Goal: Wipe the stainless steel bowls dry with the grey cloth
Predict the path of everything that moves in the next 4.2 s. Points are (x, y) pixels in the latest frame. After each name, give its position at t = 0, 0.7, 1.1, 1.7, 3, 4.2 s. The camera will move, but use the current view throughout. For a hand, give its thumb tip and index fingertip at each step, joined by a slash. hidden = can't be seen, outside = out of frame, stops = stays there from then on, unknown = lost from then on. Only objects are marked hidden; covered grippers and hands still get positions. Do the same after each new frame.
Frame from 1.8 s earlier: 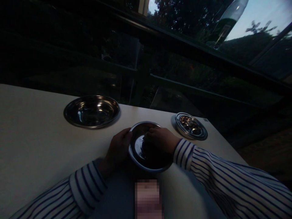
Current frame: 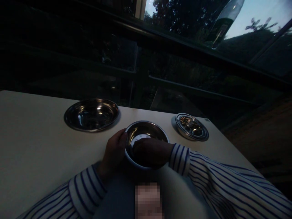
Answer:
grey cloth: (137, 153) (139, 134) (134, 143) (131, 140) (134, 159) (149, 136)
right hand: (141, 155)/(136, 158) (140, 131)/(137, 131) (132, 148)/(127, 144) (130, 141)/(125, 138) (137, 142)/(133, 141) (147, 128)/(146, 127)

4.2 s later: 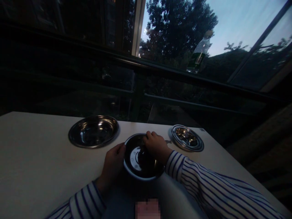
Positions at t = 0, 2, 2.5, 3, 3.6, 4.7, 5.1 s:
deep stainless steel bowl: (144, 157) (146, 161) (146, 162) (144, 163) stops
grey cloth: (147, 149) (133, 171) (143, 164) (141, 160) (131, 159) (140, 155) (142, 156)
right hand: (145, 141)/(144, 141) (138, 175)/(135, 176) (140, 168)/(141, 166) (142, 155)/(139, 154) (134, 169)/(128, 170) (152, 168)/(137, 154) (147, 166)/(137, 152)

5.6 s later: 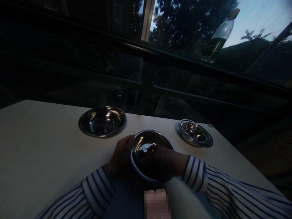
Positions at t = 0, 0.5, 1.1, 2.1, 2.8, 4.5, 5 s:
deep stainless steel bowl: (153, 156) (152, 152) (153, 151) (152, 150) (153, 149) (153, 155) (153, 153)
grey cloth: (146, 158) (143, 153) (147, 144) (143, 138) (138, 137) (139, 157) (150, 156)
right hand: (151, 170)/(142, 169) (144, 158)/(137, 154) (150, 148)/(148, 148) (145, 138)/(142, 132) (142, 140)/(137, 131) (143, 159)/(138, 159) (157, 149)/(154, 150)

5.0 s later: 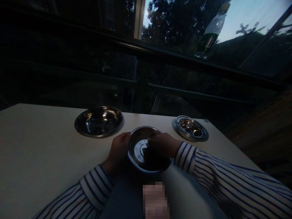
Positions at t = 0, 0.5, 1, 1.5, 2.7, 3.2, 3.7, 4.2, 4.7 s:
grey cloth: (148, 153) (145, 147) (142, 142) (138, 158) (139, 158) (141, 137) (142, 133) (155, 164) (160, 158)

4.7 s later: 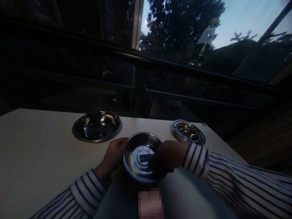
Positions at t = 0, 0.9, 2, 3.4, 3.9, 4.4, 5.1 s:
deep stainless steel bowl: (145, 158) (145, 153) stops
grey cloth: (157, 164) (147, 156) hidden (156, 169) (142, 163) (131, 158) (133, 160)
right hand: (160, 163)/(160, 164) (153, 154)/(150, 154) unknown

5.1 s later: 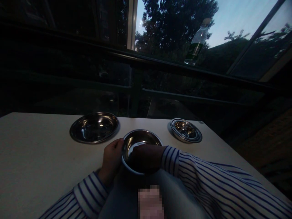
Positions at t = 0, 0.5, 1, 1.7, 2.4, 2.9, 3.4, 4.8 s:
grey cloth: (132, 159) (134, 144) (136, 163) (131, 147) (133, 139) (149, 162) (153, 160) (142, 163)
left hand: (125, 140)/(128, 142) (126, 140)/(129, 142) (127, 142)/(130, 145) (128, 140)/(130, 141) (127, 140)/(130, 141) (127, 140)/(131, 143) (128, 141)/(131, 144) (127, 153)/(130, 152)
right hand: (135, 165)/(134, 161) (137, 147)/(133, 147) (138, 167)/(134, 166) (132, 145)/(129, 143) (138, 141)/(134, 139) (149, 167)/(150, 166) (158, 162)/(157, 163) (148, 176)/(140, 172)

